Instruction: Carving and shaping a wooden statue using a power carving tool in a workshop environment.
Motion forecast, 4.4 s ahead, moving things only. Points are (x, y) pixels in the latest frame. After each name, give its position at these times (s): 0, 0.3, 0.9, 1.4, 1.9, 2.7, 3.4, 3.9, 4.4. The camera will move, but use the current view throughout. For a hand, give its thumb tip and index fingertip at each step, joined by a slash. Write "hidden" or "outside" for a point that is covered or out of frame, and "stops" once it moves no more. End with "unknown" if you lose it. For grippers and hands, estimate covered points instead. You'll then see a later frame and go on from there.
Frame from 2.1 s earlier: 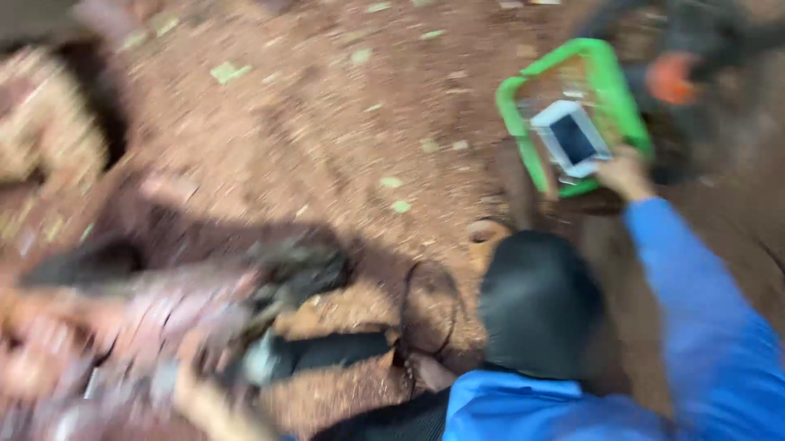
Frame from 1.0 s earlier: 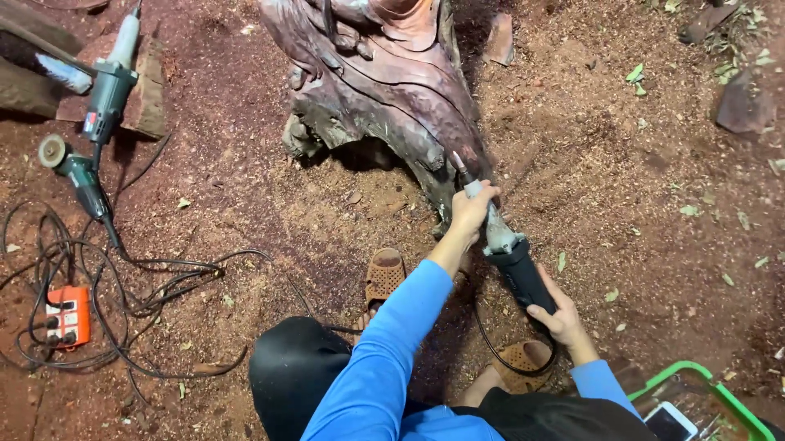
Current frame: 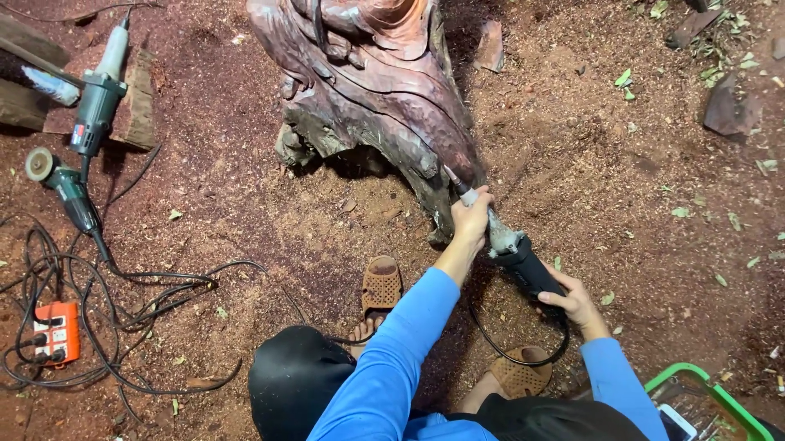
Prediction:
right hand: (533, 300)/(534, 263) (538, 295)/(537, 258) (536, 290)/(535, 253) (535, 286)/(533, 254) (532, 286)/(531, 255) (527, 285)/(527, 256) (526, 287)/(530, 258) (526, 288)/(530, 257) (509, 300)/(511, 274)

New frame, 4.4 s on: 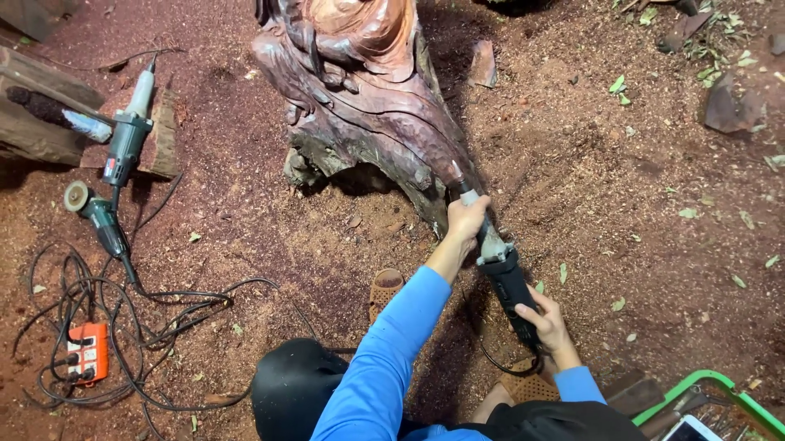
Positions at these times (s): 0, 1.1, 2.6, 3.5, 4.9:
black and grey die grinder: (499, 262) (498, 266) (460, 277) (487, 258) (439, 262)
left hand: (489, 201)/(486, 204) (487, 210)/(483, 214) (469, 223)/(465, 224) (495, 186)/(488, 182) (468, 226)/(448, 217)
right hand: (511, 305)/(514, 280) (508, 304)/(510, 278) (444, 334)/(458, 310) (487, 339)/(499, 322) (403, 319)/(414, 312)

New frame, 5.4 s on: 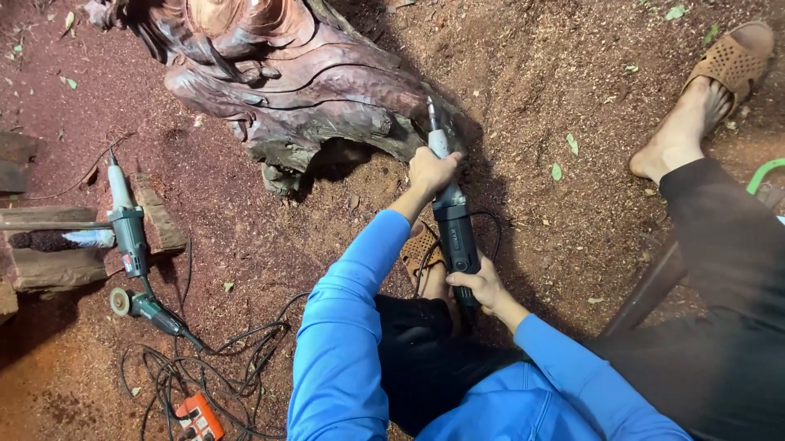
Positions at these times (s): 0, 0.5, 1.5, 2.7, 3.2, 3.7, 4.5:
black and grey die grinder: (451, 213) (464, 208) (480, 201) (475, 196) (479, 191) (497, 193) (496, 184)
left hand: (462, 158)/(440, 161) (465, 157)/(454, 159) (474, 147)/(464, 151) (457, 145)/(452, 147) (458, 145)/(448, 146) (477, 141)/(462, 150) (475, 132)/(463, 138)
right hand: (448, 276)/(456, 263) (470, 271)/(479, 247) (495, 261)/(497, 239) (493, 254)/(500, 218) (502, 251)/(509, 214) (523, 254)/(523, 227) (524, 245)/(525, 211)

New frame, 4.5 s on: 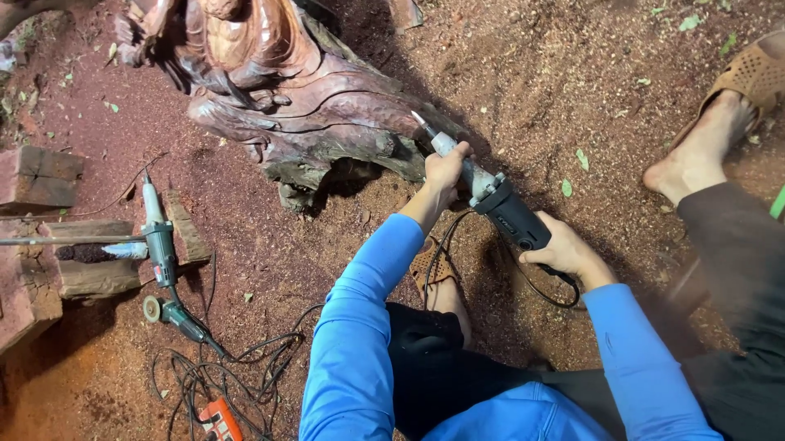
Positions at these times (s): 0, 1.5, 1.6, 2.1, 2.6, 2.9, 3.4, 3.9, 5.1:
black and grey die grinder: (495, 198) (510, 178) (510, 178) (510, 176) (509, 178) (506, 172) (501, 167) (495, 164) (496, 196)
left hand: (474, 148)/(463, 153) (465, 148)/(461, 153) (464, 148)/(461, 153) (463, 145)/(460, 148) (459, 146)/(455, 151) (461, 139)/(456, 144) (446, 141)/(445, 142) (441, 141)/(441, 139) (443, 129)/(452, 115)
right hand: (522, 260)/(525, 226) (552, 225)/(543, 178) (553, 224)/(543, 178) (550, 224)/(541, 177) (554, 225)/(543, 177) (550, 224)/(541, 175) (565, 215)/(546, 165) (565, 209)/(545, 157) (550, 267)/(532, 240)

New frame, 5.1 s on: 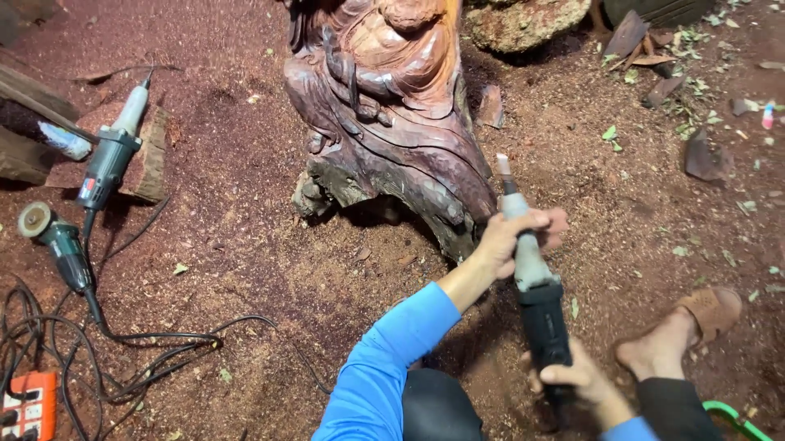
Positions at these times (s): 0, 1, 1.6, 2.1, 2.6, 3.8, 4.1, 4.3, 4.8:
black and grey die grinder: (538, 294) (375, 348) (355, 336) (361, 338) (353, 326) (407, 316) (419, 326) (421, 326) (425, 319)
left hand: (543, 220)/(547, 213) (365, 274)/(366, 262) (355, 266)/(355, 258) (366, 260)/(364, 259) (354, 253)/(355, 251) (386, 253)/(390, 246) (393, 256)/(405, 255) (405, 257)/(412, 258) (412, 254)/(414, 251)
right hand: (547, 375)/(532, 343) (396, 439)/(390, 390) (358, 425)/(361, 366) (373, 420)/(368, 372) (360, 402)/(360, 361) (433, 386)/(430, 338) (442, 391)/(441, 347) (438, 392)/(436, 352) (443, 393)/(443, 336)

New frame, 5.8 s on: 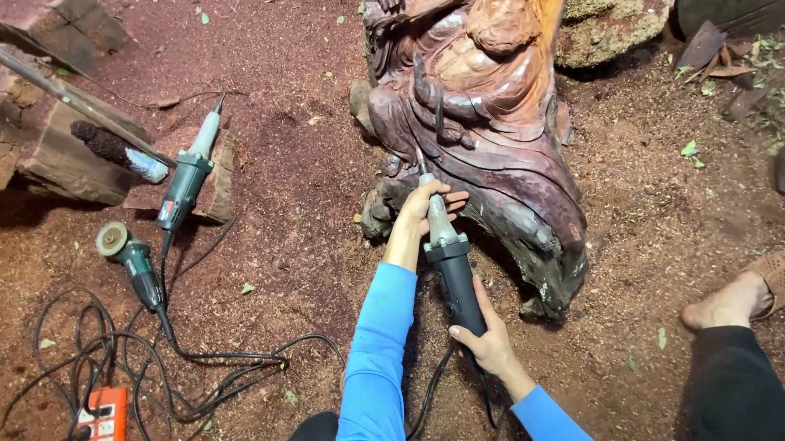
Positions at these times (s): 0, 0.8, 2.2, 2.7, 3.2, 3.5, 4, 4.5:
black and grey die grinder: (449, 255) (449, 253) (462, 262) (470, 267) (475, 268) stops
left hand: (442, 188)/(445, 188) (447, 190)/(452, 190) (456, 202)/(464, 201) (461, 205)/(464, 203) (465, 209)/(466, 206) (467, 210)/(466, 208) (469, 213)/(467, 211) (472, 215)/(471, 213)
right hand: (454, 334)/(475, 277) (454, 331)/(477, 273) (473, 337)/(490, 280) (482, 338)/(498, 283) (486, 338)/(500, 283) (488, 340)/(502, 285) (490, 341)/(504, 287) (493, 342)/(508, 289)

